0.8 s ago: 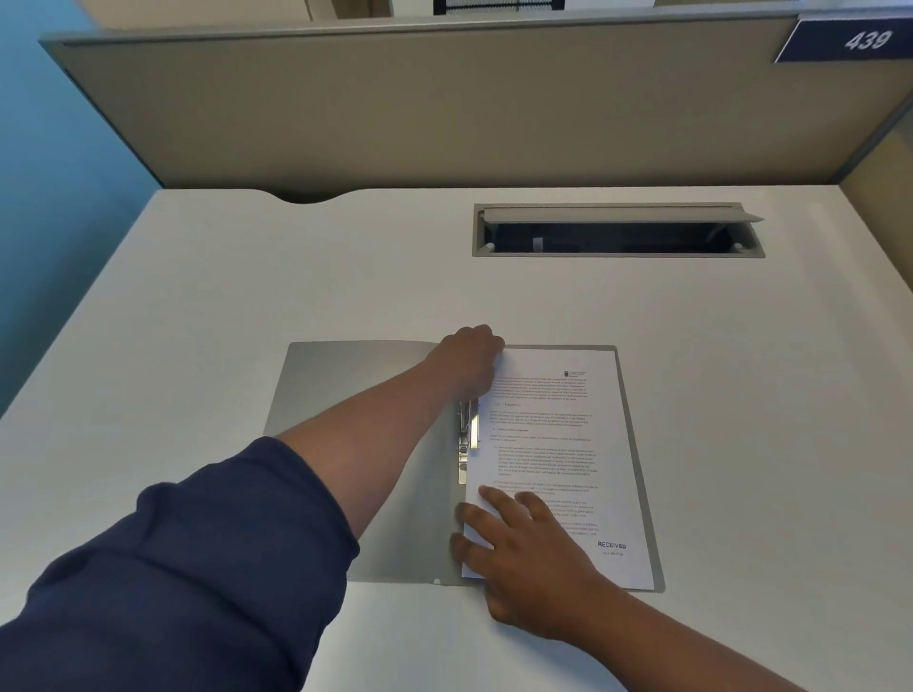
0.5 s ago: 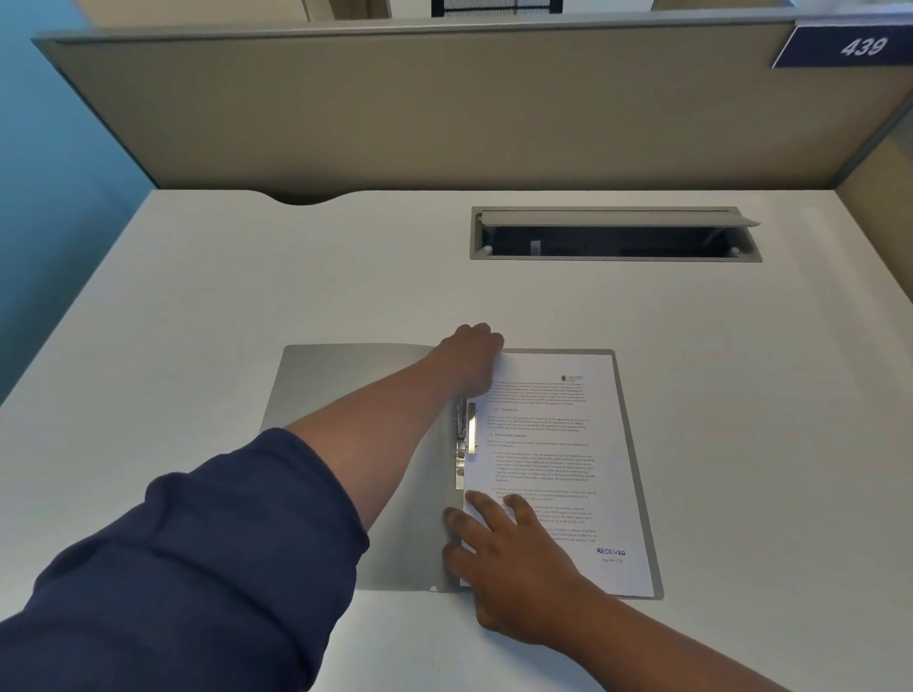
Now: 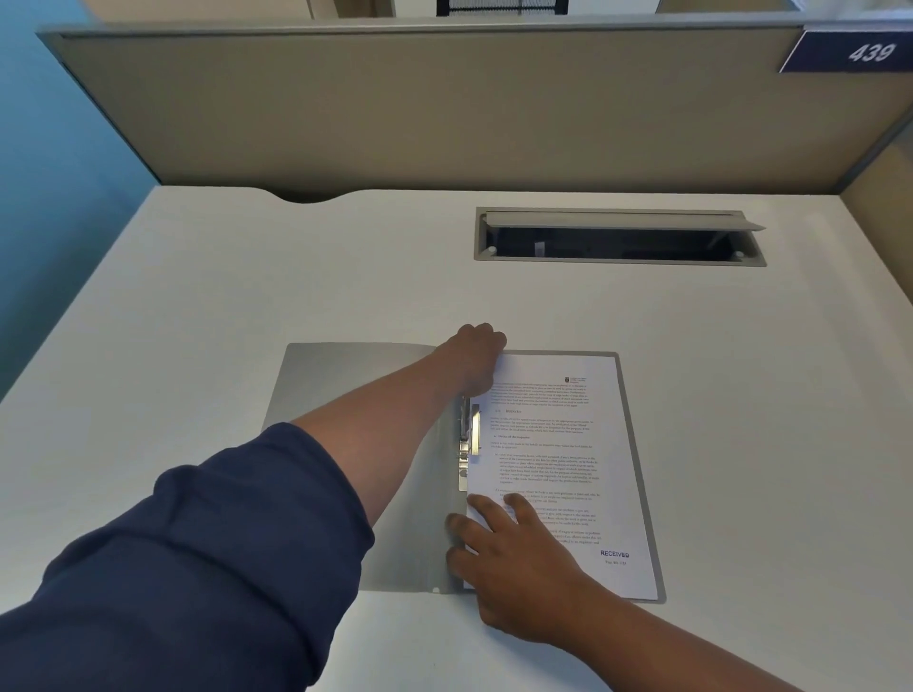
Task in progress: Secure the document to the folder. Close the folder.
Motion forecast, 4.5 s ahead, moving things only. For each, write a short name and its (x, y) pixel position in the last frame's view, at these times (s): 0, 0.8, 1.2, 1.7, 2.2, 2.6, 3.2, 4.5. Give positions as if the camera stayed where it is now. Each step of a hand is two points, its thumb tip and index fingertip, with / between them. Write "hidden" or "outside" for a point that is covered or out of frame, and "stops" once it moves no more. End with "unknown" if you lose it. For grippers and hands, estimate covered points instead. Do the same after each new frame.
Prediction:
left hand: (485, 360)/(491, 349) (481, 362)/(485, 355) (481, 376)/(485, 356) (481, 379)/(485, 354) (471, 377)/(468, 381) (467, 472)/(465, 448) (465, 491)/(466, 430) (248, 419)/(251, 438)
right hand: (480, 593)/(460, 556) (479, 597)/(463, 563) (480, 595)/(463, 562) (512, 496)/(513, 427) (515, 498)/(508, 428) (513, 499)/(507, 429) (514, 501)/(507, 431) (450, 496)/(452, 449)

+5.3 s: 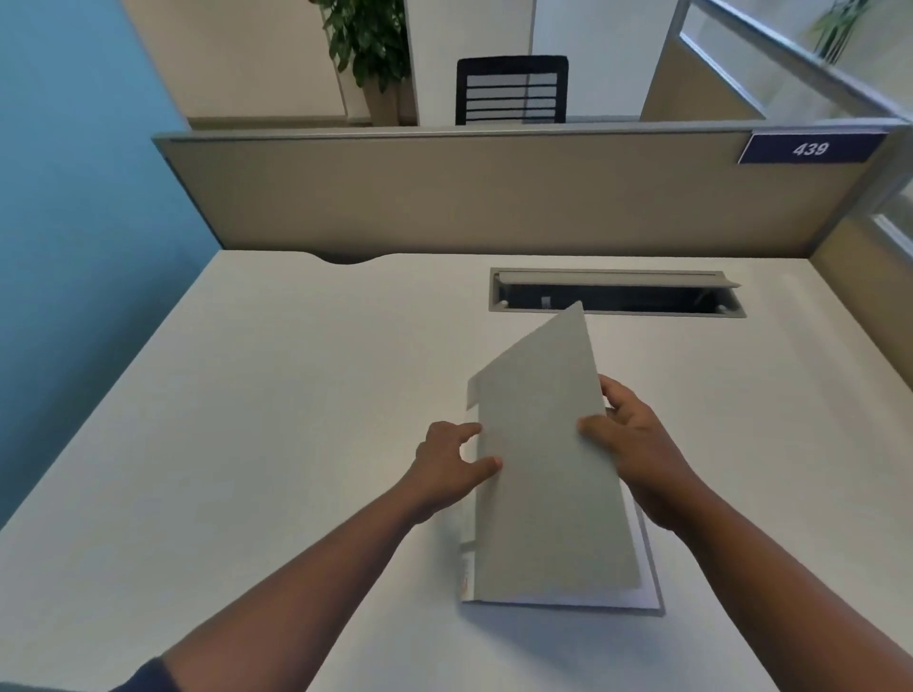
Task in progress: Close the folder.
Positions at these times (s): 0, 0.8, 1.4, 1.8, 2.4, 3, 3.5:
grey clip folder: (549, 478) (558, 495) (533, 361) (480, 276) (438, 282) (431, 299) (430, 299)
left hand: (500, 459)/(480, 426) (511, 495)/(489, 473) (470, 381)/(460, 349) (412, 285)/(407, 276) (392, 302)/(391, 276) (389, 307)/(370, 293) (386, 307)/(369, 295)
right hand: (579, 423)/(565, 380) (598, 541)/(623, 508) (598, 422)/(597, 409) (546, 334)/(544, 316) (473, 322)/(491, 288) (451, 339)/(476, 309) (450, 342)/(474, 307)

